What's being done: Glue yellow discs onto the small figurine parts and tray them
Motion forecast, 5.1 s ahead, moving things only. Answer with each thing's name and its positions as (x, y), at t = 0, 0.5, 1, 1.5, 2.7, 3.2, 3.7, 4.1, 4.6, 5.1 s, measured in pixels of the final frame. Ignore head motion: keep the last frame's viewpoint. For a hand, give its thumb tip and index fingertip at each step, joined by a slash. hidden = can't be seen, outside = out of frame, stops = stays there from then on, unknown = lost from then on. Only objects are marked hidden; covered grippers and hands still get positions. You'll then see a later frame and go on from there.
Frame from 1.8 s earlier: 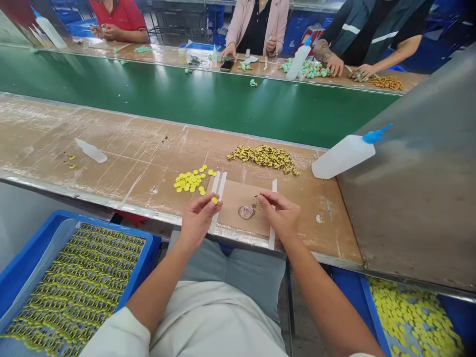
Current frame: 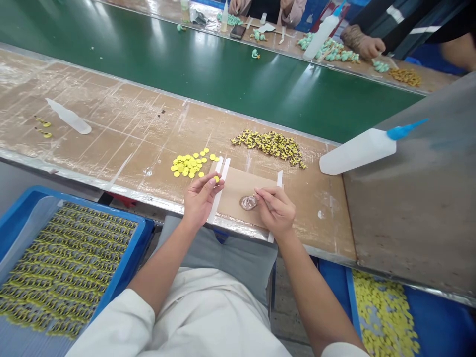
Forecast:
yellow disc: (217, 179) (215, 180) (241, 214) (242, 218) (241, 219) (240, 221) (242, 222) (242, 223) (249, 246) (251, 269)
small yellow and brown figurine part: (254, 196) (262, 195) (264, 215) (251, 218) (245, 221) (244, 222) (245, 222) (245, 221) (253, 242) (253, 264)
left hand: (216, 181)/(216, 173) (215, 183)/(214, 176) (239, 218)/(239, 207) (241, 222)/(240, 210) (241, 224)/(238, 212) (242, 228)/(238, 215) (243, 228)/(241, 217) (243, 228)/(242, 217) (249, 247)/(251, 238) (245, 264)/(249, 259)
right hand: (259, 197)/(256, 189) (268, 196)/(269, 191) (271, 217)/(274, 208) (259, 221)/(258, 213) (253, 223)/(254, 220) (249, 224)/(250, 222) (251, 225)/(253, 221) (250, 225)/(252, 223) (258, 240)/(258, 235) (259, 263)/(257, 256)

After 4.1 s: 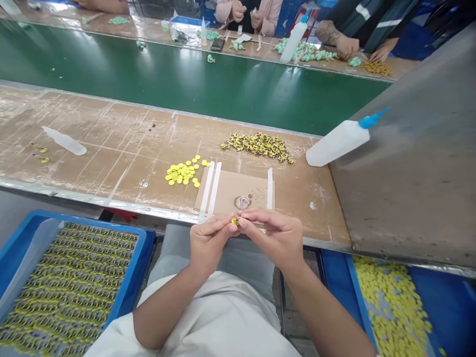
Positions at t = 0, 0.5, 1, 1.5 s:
yellow disc: (234, 221) (241, 241) (243, 261) (243, 247)
small yellow and brown figurine part: (237, 219) (244, 237) (245, 256) (245, 242)
left hand: (236, 225)/(234, 216) (242, 243)/(241, 233) (239, 258)/(240, 252) (243, 251)/(240, 236)
right hand: (241, 222)/(243, 220) (248, 235)/(249, 230) (250, 255)/(247, 249) (249, 242)/(248, 235)

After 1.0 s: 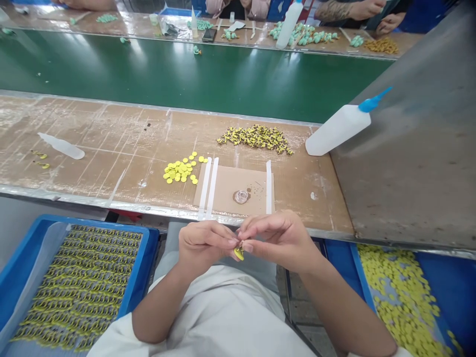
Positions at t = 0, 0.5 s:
yellow disc: (239, 255) (239, 241)
small yellow and brown figurine part: (240, 250) (240, 236)
left hand: (235, 252)/(234, 246) (239, 245)/(235, 230)
right hand: (245, 248)/(242, 243) (245, 236)/(244, 229)

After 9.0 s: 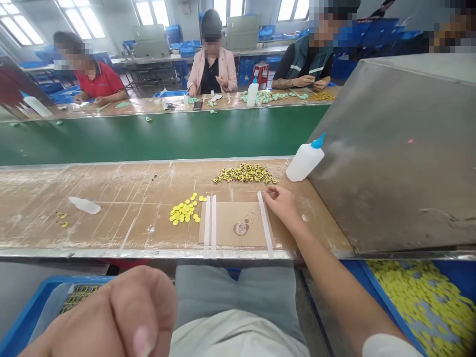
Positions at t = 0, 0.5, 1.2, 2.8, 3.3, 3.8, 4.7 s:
yellow disc: hidden hidden hidden hidden hidden (249, 325) (210, 232)
right hand: (266, 194)/(266, 190) (264, 185)/(264, 184) (265, 183)/(265, 183) (256, 188)/(257, 185) (263, 204)/(256, 204) (258, 204)/(256, 200) (249, 218)/(246, 214)

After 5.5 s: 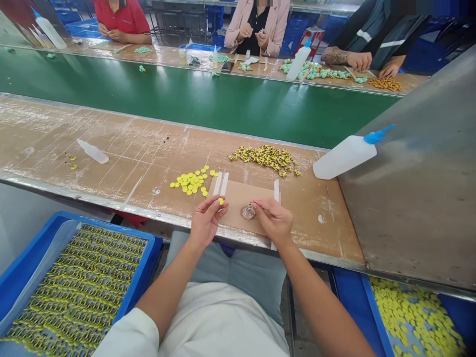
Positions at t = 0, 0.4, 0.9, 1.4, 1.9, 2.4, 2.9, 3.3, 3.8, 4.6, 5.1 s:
yellow disc: (221, 201) (220, 201) (220, 201) (220, 201) (233, 218) (241, 229) stops
small yellow and brown figurine part: (251, 204) (255, 205) (253, 206) (252, 206) (268, 219) (249, 226) (247, 229) (246, 228) (245, 228) (244, 230) (243, 232)
left hand: (220, 203)/(218, 196) (219, 203)/(218, 196) (219, 203)/(218, 197) (220, 204)/(219, 197) (230, 220)/(231, 213) (239, 229)/(241, 221) (239, 230)/(240, 221) (239, 230)/(240, 221) (240, 231)/(240, 222) (240, 234)/(240, 224) (240, 237)/(238, 225)
right hand: (256, 205)/(252, 203) (260, 205)/(257, 203) (258, 207)/(253, 203) (257, 207)/(254, 204) (271, 217)/(276, 211) (256, 226)/(258, 221) (253, 230)/(255, 223) (253, 229)/(256, 222) (252, 230)/(255, 224) (251, 233)/(252, 227) (248, 234)/(250, 230)

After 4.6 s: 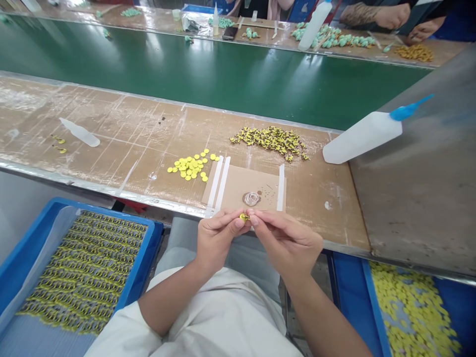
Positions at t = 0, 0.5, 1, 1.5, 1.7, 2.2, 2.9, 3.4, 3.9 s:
yellow disc: (242, 217) (242, 218) (243, 221) (242, 260) (245, 266) (246, 256) (244, 265) (244, 251) (244, 226)
small yellow and brown figurine part: (247, 217) (246, 219) (246, 221) (245, 255) (247, 260) (249, 251) (246, 259) (246, 247) (248, 225)
left hand: (243, 221)/(243, 210) (242, 225)/(241, 212) (244, 224)/(243, 214) (244, 268)/(234, 248) (245, 274)/(233, 254) (249, 266)/(239, 247) (243, 268)/(234, 242) (247, 258)/(235, 226) (241, 233)/(235, 219)
right hand: (254, 220)/(257, 215) (252, 222)/(254, 218) (253, 221)/(253, 217) (251, 254)/(252, 246) (253, 260)/(253, 252) (255, 250)/(256, 244) (253, 262)/(252, 255) (253, 247)/(251, 242) (253, 225)/(255, 221)

